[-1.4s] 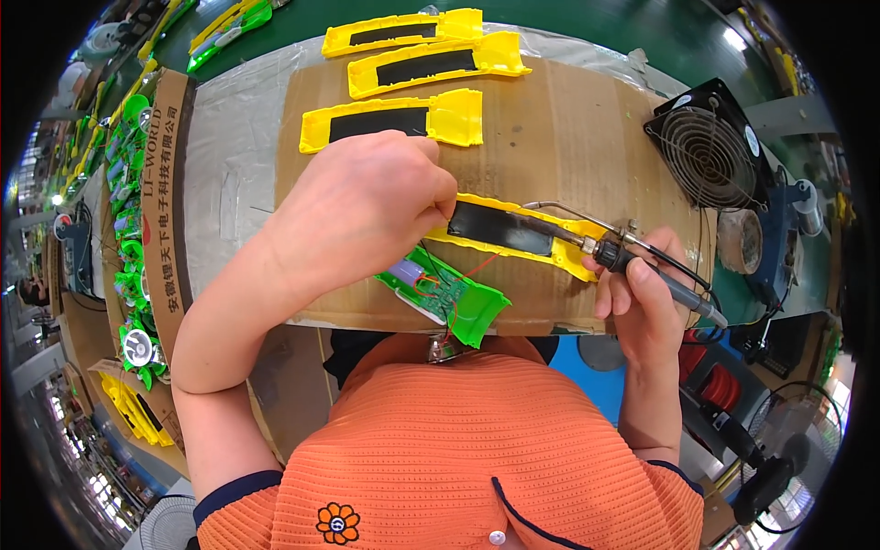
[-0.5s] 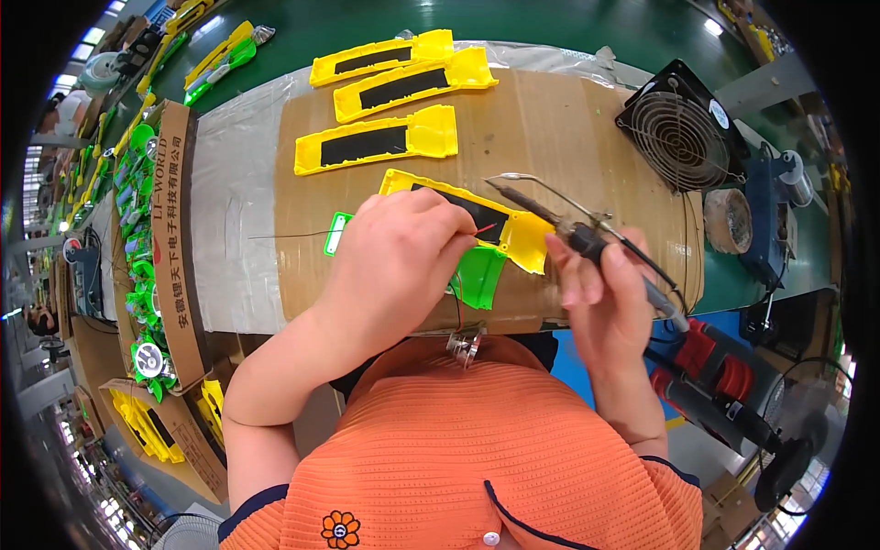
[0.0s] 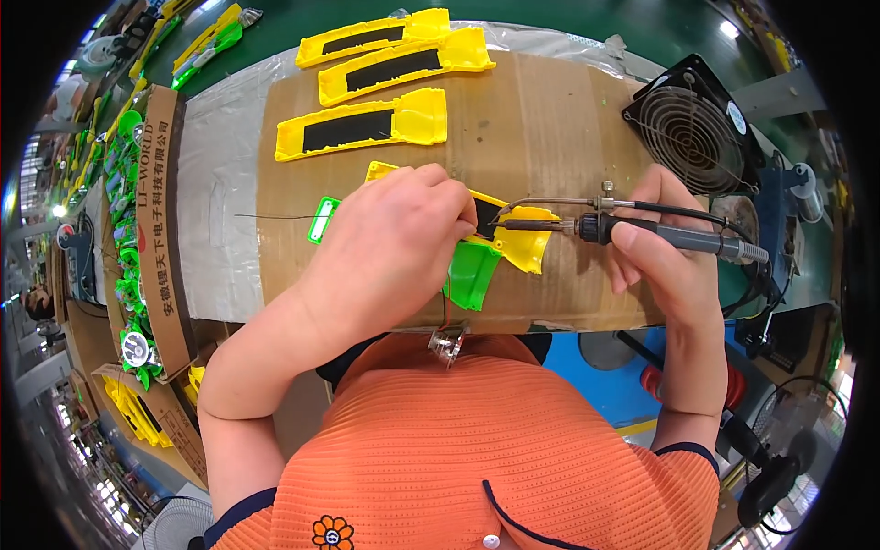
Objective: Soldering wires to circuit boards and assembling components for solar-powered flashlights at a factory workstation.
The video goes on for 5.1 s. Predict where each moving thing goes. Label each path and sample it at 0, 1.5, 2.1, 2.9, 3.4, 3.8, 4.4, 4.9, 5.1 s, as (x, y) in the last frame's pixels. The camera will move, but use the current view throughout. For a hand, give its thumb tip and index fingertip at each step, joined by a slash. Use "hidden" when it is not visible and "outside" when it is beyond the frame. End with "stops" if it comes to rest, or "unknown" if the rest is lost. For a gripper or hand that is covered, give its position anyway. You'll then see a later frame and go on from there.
soldering iron with solder feeder: (612, 230) (618, 241) (596, 210) (610, 215) (608, 278) (558, 301) (539, 310) (538, 305) (538, 302)
yellow solar panel shell: (478, 216) (478, 216) (462, 193) (427, 191) stops
green flashlight shell with circuit board: (458, 269) (458, 269) (458, 269) (374, 240) (388, 245) (415, 255) (419, 254) stops
right hand: (620, 226)/(637, 220) (636, 239)/(642, 237) (619, 210)/(623, 230) (634, 224)/(633, 225) (635, 285)/(632, 273) (578, 307)/(587, 291) (550, 319)/(576, 302) (550, 311)/(573, 301) (550, 306)/(571, 298)

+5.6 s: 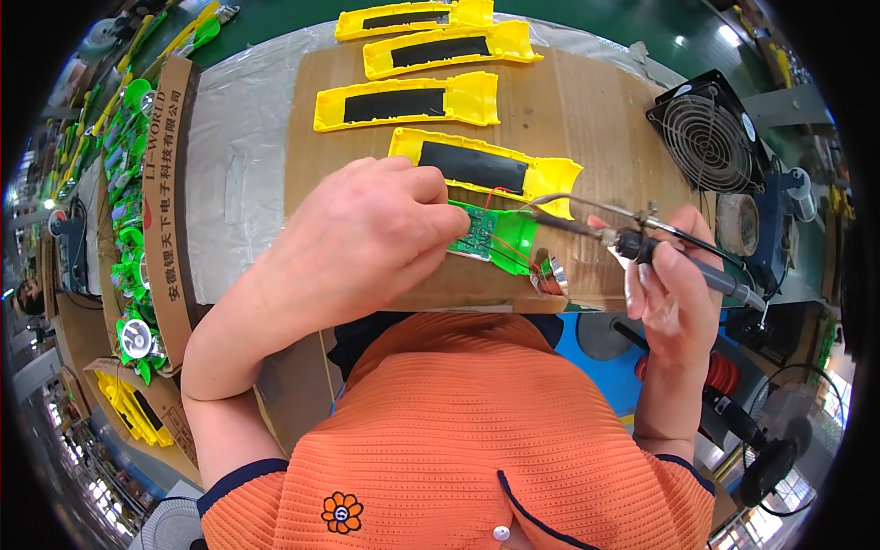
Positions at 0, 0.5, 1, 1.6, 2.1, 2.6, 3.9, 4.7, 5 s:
soldering iron with solder feeder: (638, 247) (655, 218) (609, 287) (582, 287) (575, 286) (573, 290) (666, 220) (663, 200) (662, 198)
yellow solar panel shell: (483, 169) (483, 169) (483, 169) (483, 169) (483, 169) (483, 169) outside outside outside
green flashlight shell with circuit board: (474, 231) (467, 233) (470, 231) (477, 230) (478, 231) (480, 230) (462, 11) outside outside
left hand: (431, 239)/(442, 229) (444, 185)/(453, 166) (428, 242)/(438, 226) (446, 242)/(449, 234) (444, 243)/(445, 232) (443, 241)/(443, 234) (391, 47)/outside (117, 339)/(124, 307) (134, 352)/(126, 312)
right hand: (660, 246)/(664, 245) (673, 222)/(670, 242) (631, 291)/(641, 278) (596, 295)/(615, 284) (589, 294)/(609, 283) (587, 304)/(611, 291) (685, 232)/(682, 250) (685, 210)/(655, 199) (684, 208)/(669, 231)

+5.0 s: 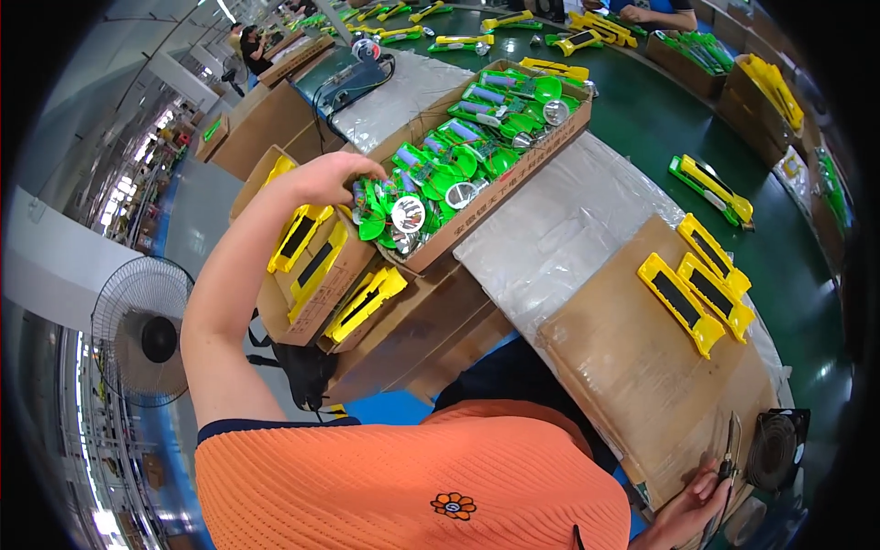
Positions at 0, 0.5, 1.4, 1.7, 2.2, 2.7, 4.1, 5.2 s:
soldering iron with solder feeder: (726, 467) (726, 470) (686, 482) (675, 455) (672, 450) (670, 443) (669, 432) (720, 444)
green flashlight shell with circuit board: (381, 197) (401, 169) (637, 369) (639, 373) (639, 376) (642, 375) (640, 381) (643, 374)
left hand: (353, 199)/(386, 176) (367, 168)/(392, 146) (642, 341)/(645, 330) (638, 357)/(648, 355) (628, 362)/(642, 362) (630, 361)/(637, 357) (631, 359)/(635, 357) (647, 326)/(660, 328)
right hand: (731, 482)/(713, 489) (729, 482)/(712, 497) (693, 494)/(700, 489) (683, 464)/(692, 466) (680, 458)/(688, 459) (675, 453)/(687, 453) (673, 439)/(684, 443) (729, 456)/(726, 461)

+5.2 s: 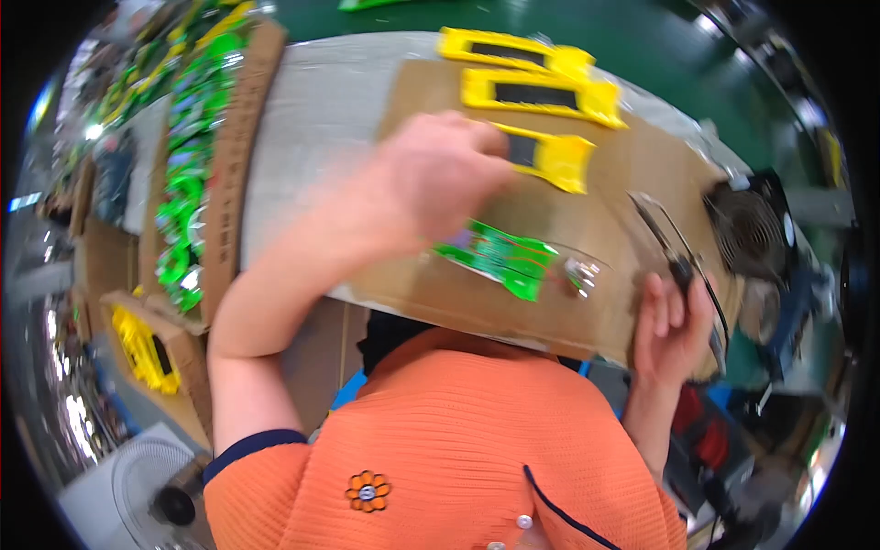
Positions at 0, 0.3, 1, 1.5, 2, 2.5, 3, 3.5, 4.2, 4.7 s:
soldering iron with solder feeder: (681, 271) (696, 276) (647, 220) (683, 224) (648, 277) (630, 273) (635, 271) (665, 282) (668, 284) (676, 311)
yellow solar panel shell: (525, 151) (535, 158) (539, 163) (586, 199) (586, 245) stops
left hand: (483, 195)/(503, 184) (587, 267)/(585, 255) (469, 168)/(472, 158) (507, 198)/(510, 191) (528, 208)/(535, 206) (531, 206)/(535, 209) (529, 207)/(535, 209) (531, 207)/(529, 206) (522, 262)/(529, 252) (570, 260)/(571, 254)
right hand: (700, 281)/(700, 289) (716, 284)/(699, 290) (667, 227)/(668, 234) (693, 235)/(699, 233) (665, 279)/(673, 273) (638, 273)/(653, 274) (648, 270)/(659, 270) (679, 287)/(686, 283) (687, 294)/(683, 293) (692, 319)/(695, 313)

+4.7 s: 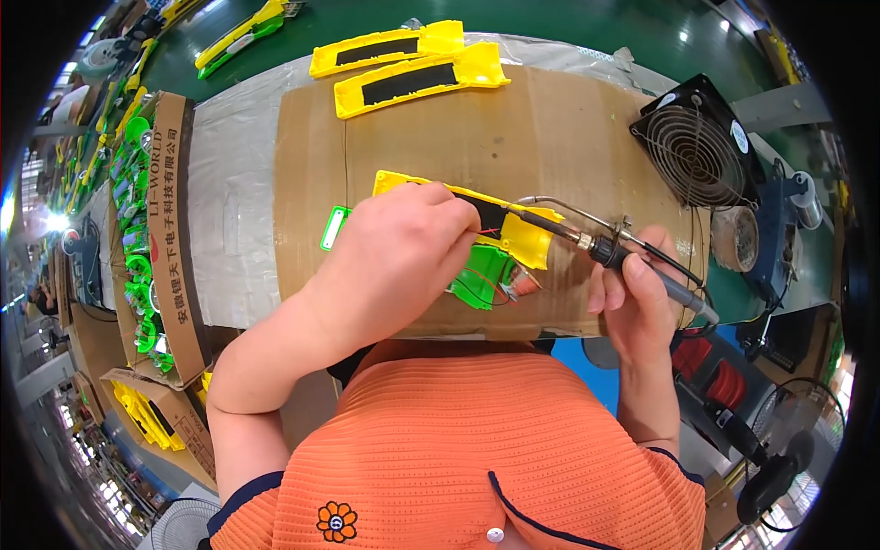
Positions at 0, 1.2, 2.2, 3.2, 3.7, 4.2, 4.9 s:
soldering iron with solder feeder: (609, 253) (612, 255) (577, 190) (559, 302) (544, 299) (536, 297) (629, 252)
green flashlight shell with circuit board: (465, 271) (465, 271) (465, 271) (433, 246) (439, 245) (442, 243) (304, 9)
yellow solar panel shell: (480, 217) (480, 217) (470, 185) (432, 185) (432, 185) (432, 185) (446, 186)
left hand: (465, 237)/(464, 229) (467, 223)/(449, 225) (444, 196)/(433, 194) (388, 269)/(401, 259) (402, 266)/(407, 255) (401, 265)/(404, 252) (391, 200)/(403, 178)
right hand: (630, 257)/(634, 249) (628, 263)/(635, 256) (602, 199)/(599, 202) (582, 311)/(592, 296) (564, 303)/(581, 292) (552, 303)/(570, 296) (651, 259)/(649, 265)

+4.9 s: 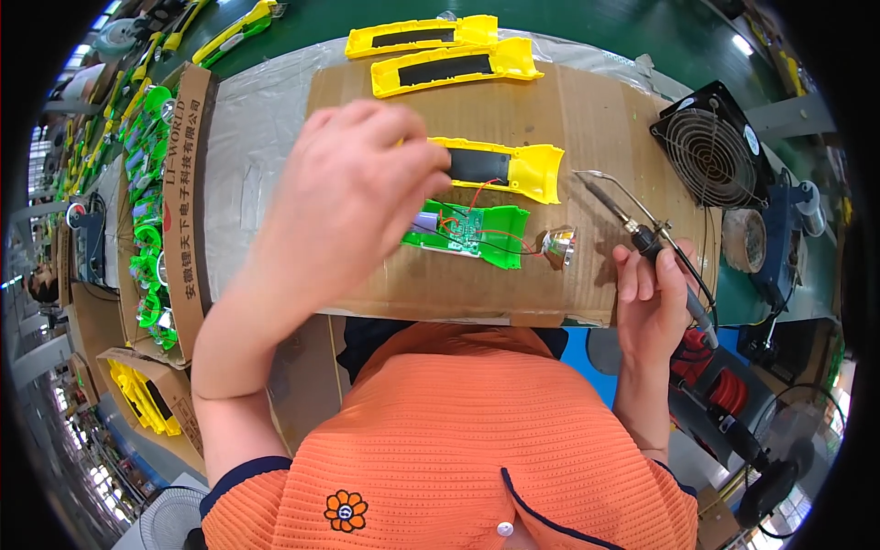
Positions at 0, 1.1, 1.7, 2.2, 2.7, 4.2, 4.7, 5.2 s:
soldering iron with solder feeder: (646, 243) (649, 248) (657, 244) (660, 243) (664, 248) (555, 220) (553, 221) (613, 208)
yellow solar panel shell: (478, 166) outside outside outside outside hidden hidden hidden
green flashlight shell with circuit board: hidden hidden (141, 122) (429, 201) (422, 201) (456, 207) stops
yellow solar panel shell: (454, 67) (454, 67) (454, 67) (454, 67) (470, 134) (460, 137) stops
yellow solar panel shell: (421, 36) (421, 36) (421, 36) (421, 36) (473, 88) (442, 85) stops
left hand: (423, 177)/(437, 156) (289, 15)/outside (134, 149)/(129, 123) (377, 200)/(395, 163) (438, 112)/(473, 82) (428, 207)/(427, 198) stops
right hand: (666, 250)/(664, 256) (665, 256)/(666, 265) (674, 253)/(669, 258) (676, 250)/(677, 259) (685, 254)/(680, 265) (574, 222)/(587, 215) (570, 221)/(586, 216) (637, 204)/(644, 204)

